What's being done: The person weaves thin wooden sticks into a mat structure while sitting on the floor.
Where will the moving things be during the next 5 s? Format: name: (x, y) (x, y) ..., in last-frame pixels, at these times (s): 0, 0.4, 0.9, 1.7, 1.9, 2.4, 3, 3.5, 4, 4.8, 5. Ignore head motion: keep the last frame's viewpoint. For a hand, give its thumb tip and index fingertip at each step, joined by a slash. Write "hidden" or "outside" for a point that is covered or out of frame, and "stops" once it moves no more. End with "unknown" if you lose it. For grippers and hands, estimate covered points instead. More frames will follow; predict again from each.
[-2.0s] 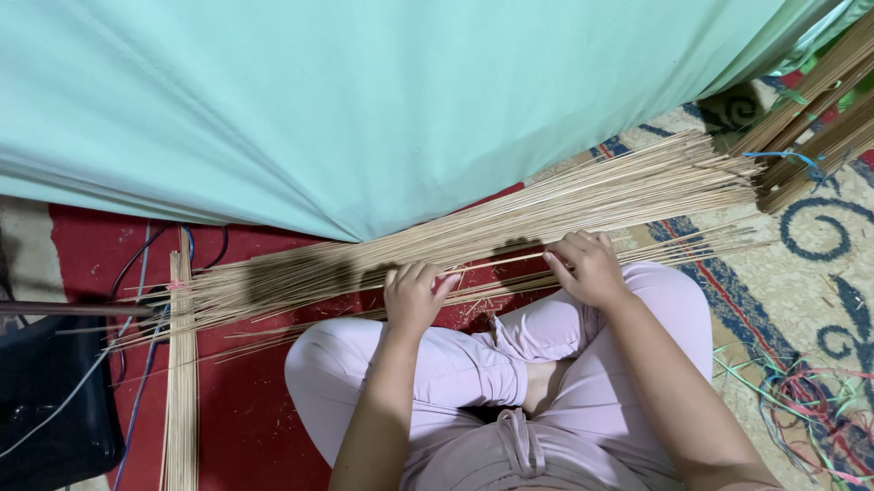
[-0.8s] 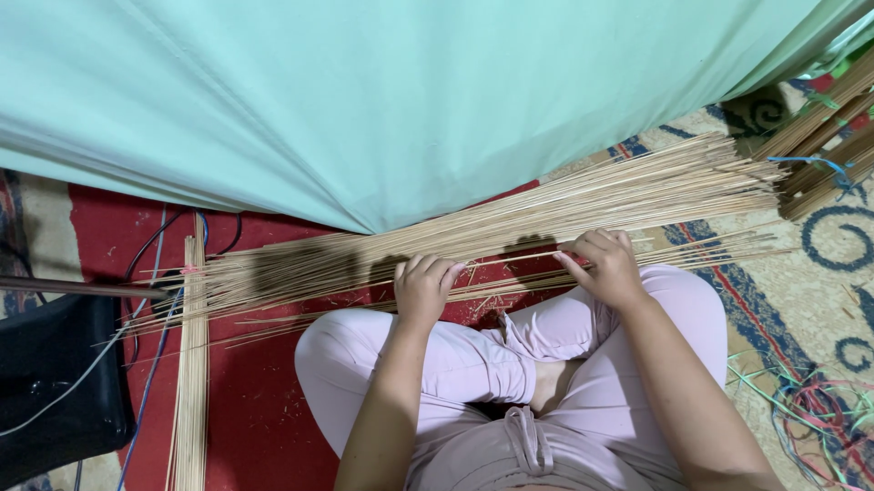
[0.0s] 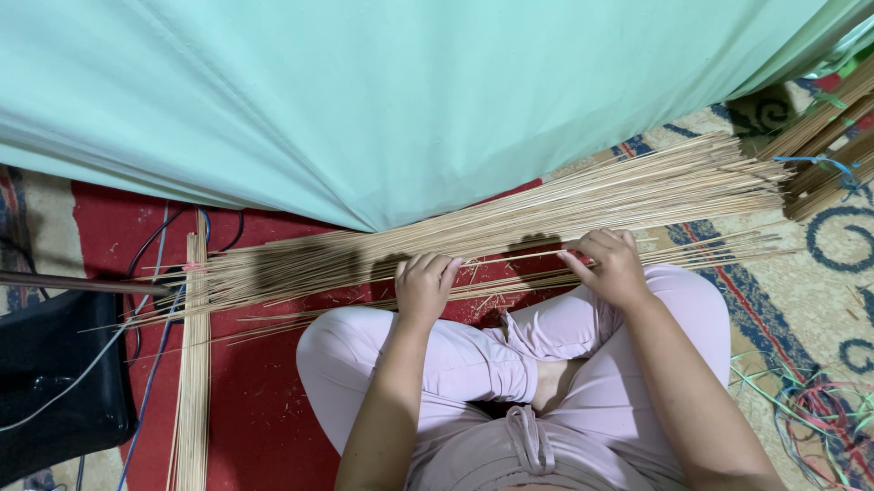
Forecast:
thin wooden stick: (472, 265) (474, 264) (474, 263) (474, 264) (474, 264) (477, 262) (478, 253) (497, 265) (500, 278) (481, 255) (481, 258)
left hand: (460, 262)/(451, 268) (466, 271)/(456, 268) (462, 266)/(456, 269) (461, 265)/(458, 269) (463, 267)/(458, 268) (464, 271)/(462, 267) (454, 261)/(451, 260) (471, 273)/(467, 267) (493, 278)/(489, 280) (324, 289)/(324, 286) (350, 286)/(348, 292)
right hand: (564, 255)/(565, 249) (565, 255)/(567, 250) (564, 255)/(568, 250) (564, 253)/(570, 253) (566, 252)/(570, 251) (566, 252)/(570, 249) (578, 248)/(575, 239) (540, 265)/(532, 260) (512, 281)/(502, 277) (720, 237)/(717, 237) (714, 243)/(712, 240)

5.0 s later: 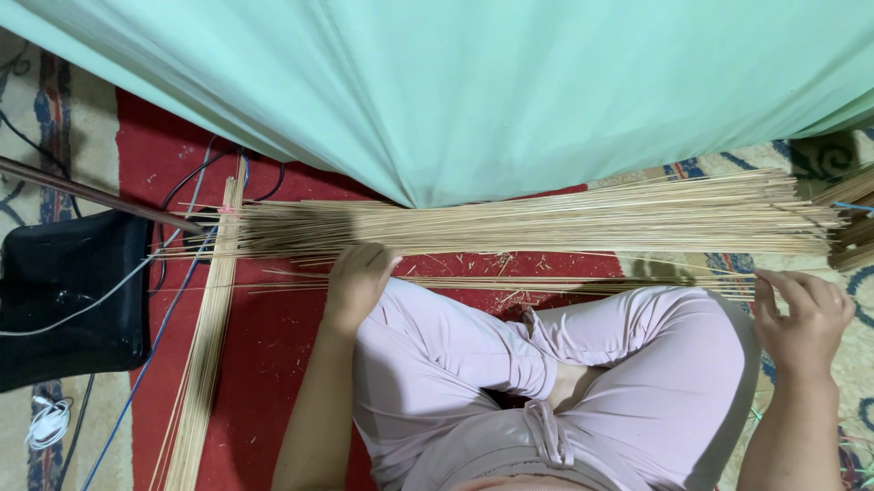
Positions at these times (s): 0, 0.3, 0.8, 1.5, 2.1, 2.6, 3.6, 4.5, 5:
thin wooden stick: (526, 251) (520, 265) (530, 248) (515, 267) hidden hidden hidden hidden hidden
thin wooden stick: hidden hidden hidden hidden hidden hidden (520, 235) (482, 251) (460, 246)
left hand: (397, 255)/(393, 260) (444, 267)/(448, 262) (358, 254)/(366, 252) (485, 269)/(478, 271) (476, 249)/(479, 250) (480, 252)/(483, 250) (501, 241)/(493, 242) (470, 257)/(462, 255) (456, 250)/(446, 243)
right hand: (761, 277)/(761, 273) (691, 277)/(686, 267) (775, 277)/(774, 272) (566, 269)/(562, 264) (572, 255)/(569, 249) (569, 256)/(569, 248) (564, 238)/(565, 237) (630, 256)/(633, 251) (651, 255)/(656, 251)

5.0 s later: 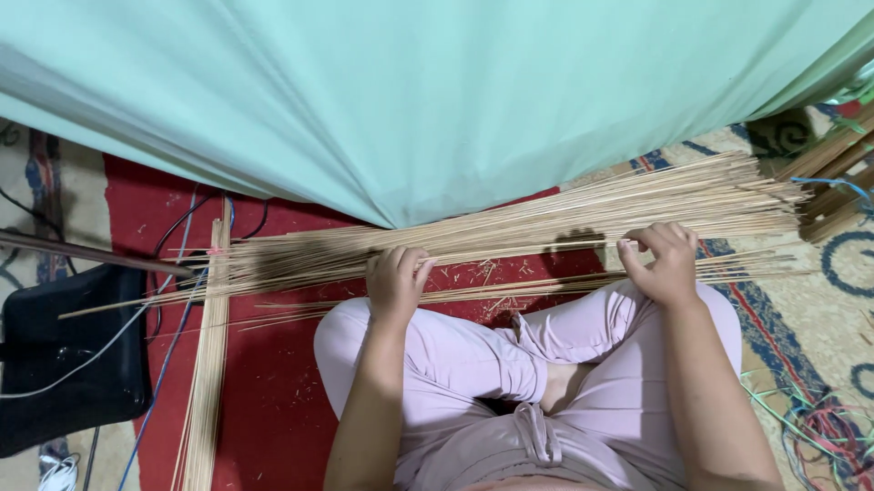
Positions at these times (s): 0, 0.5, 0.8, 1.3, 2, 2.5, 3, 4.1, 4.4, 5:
left hand: (433, 262)/(422, 256) (442, 267)/(435, 259) (446, 266)/(441, 261) (441, 262)/(437, 259) (449, 266)/(430, 267) (446, 271)/(424, 280) stops
right hand: (620, 245)/(625, 241) (629, 248)/(629, 245) (607, 255)/(612, 254) (610, 250)/(615, 248) (607, 251)/(609, 249) stops

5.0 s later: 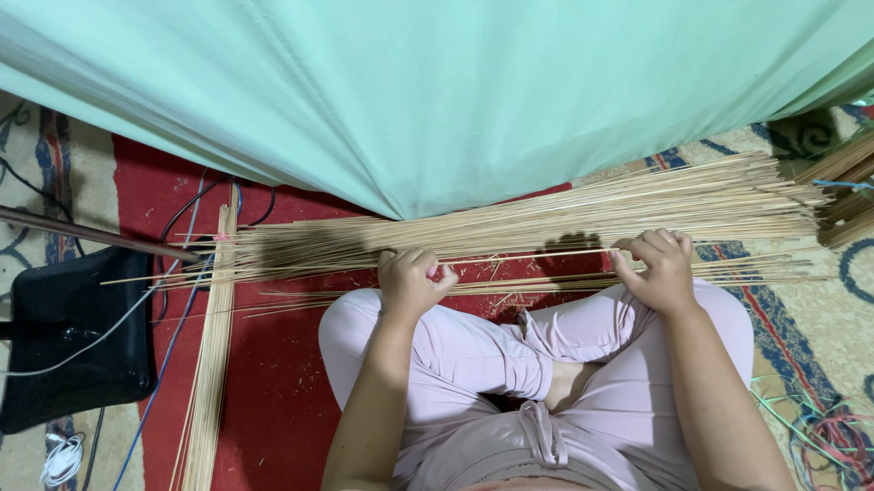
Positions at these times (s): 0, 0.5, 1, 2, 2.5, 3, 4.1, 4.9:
thin wooden stick: (457, 262) (458, 260) (460, 258) (461, 258) (459, 257) (459, 256) (472, 267) (486, 244)
left hand: (444, 271)/(428, 278) (448, 270)/(430, 276) (443, 268)/(434, 274) (436, 266)/(438, 266) (440, 266)/(439, 265) (444, 263)/(440, 263) (469, 280)/(467, 277) (361, 259)/(363, 263)
right hand: (613, 252)/(616, 251) (615, 252)/(618, 251) (616, 251)/(620, 250) (619, 252)/(622, 250) (618, 251)/(621, 250) (618, 253)/(622, 250) (589, 279)/(582, 266) (664, 259)/(658, 250)

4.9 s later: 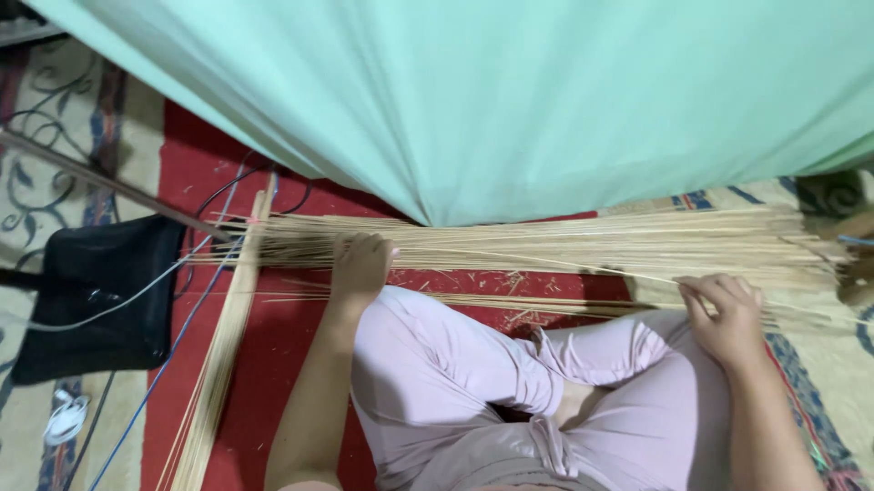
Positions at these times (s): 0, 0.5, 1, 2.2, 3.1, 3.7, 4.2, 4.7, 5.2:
thin wooden stick: (512, 256) (521, 274) (519, 297) hidden hidden hidden hidden hidden hidden
thin wooden stick: hidden hidden hidden hidden (501, 256) (499, 265) (473, 267) (501, 263) (531, 273)
left hand: (391, 256)/(392, 261) (449, 281)/(447, 292) (473, 271)/(466, 273) (488, 274)/(488, 270) (492, 260)/(486, 259) (496, 270)/(490, 269) (502, 272)/(506, 268) (493, 265)/(493, 263) (493, 270)/(492, 267)
right hand: (683, 292)/(678, 283) (602, 278)/(599, 277) (603, 296)/(603, 294) (584, 284)/(582, 276) (595, 268)/(590, 262) (600, 272)/(594, 267) (619, 278)/(612, 270) (625, 287)/(628, 284) (619, 297)/(612, 284)

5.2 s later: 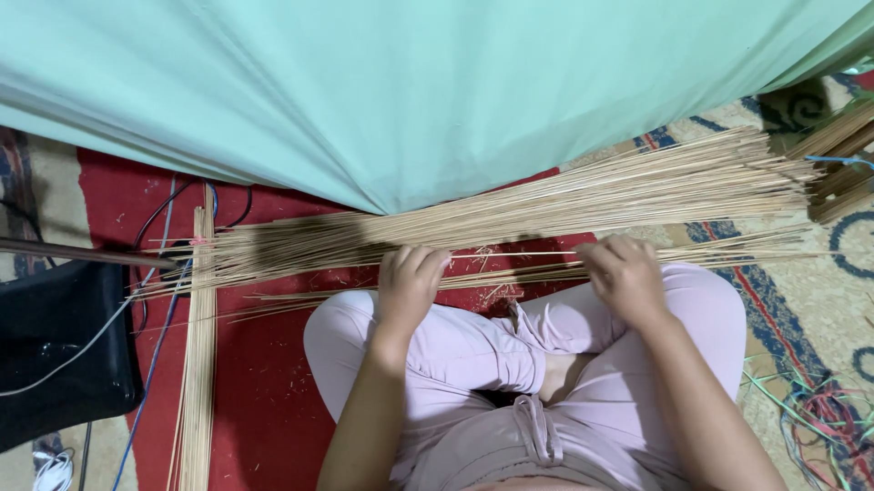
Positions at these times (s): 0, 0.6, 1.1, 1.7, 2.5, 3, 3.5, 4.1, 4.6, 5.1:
thin wooden stick: (492, 255) (508, 265) (509, 267) (526, 270) (499, 253) (489, 275) (495, 265) hidden hidden hidden
left hand: (449, 261)/(448, 258) (483, 269)/(478, 266) (481, 267)/(474, 267) (494, 274)/(490, 271) (369, 268)/(367, 271) (488, 276)/(482, 273) (437, 274)/(435, 275) (447, 252)/(450, 256) (459, 241)/(459, 237) (464, 235)/(460, 229)
right hand: (587, 263)/(578, 251) (566, 266)/(554, 263) (556, 269)/(548, 268) (538, 274)/(530, 270) (702, 256)/(699, 254) (502, 277)/(493, 270) (574, 259)/(571, 255) (567, 249)/(565, 243) (561, 229)/(560, 217) (557, 218)/(559, 212)

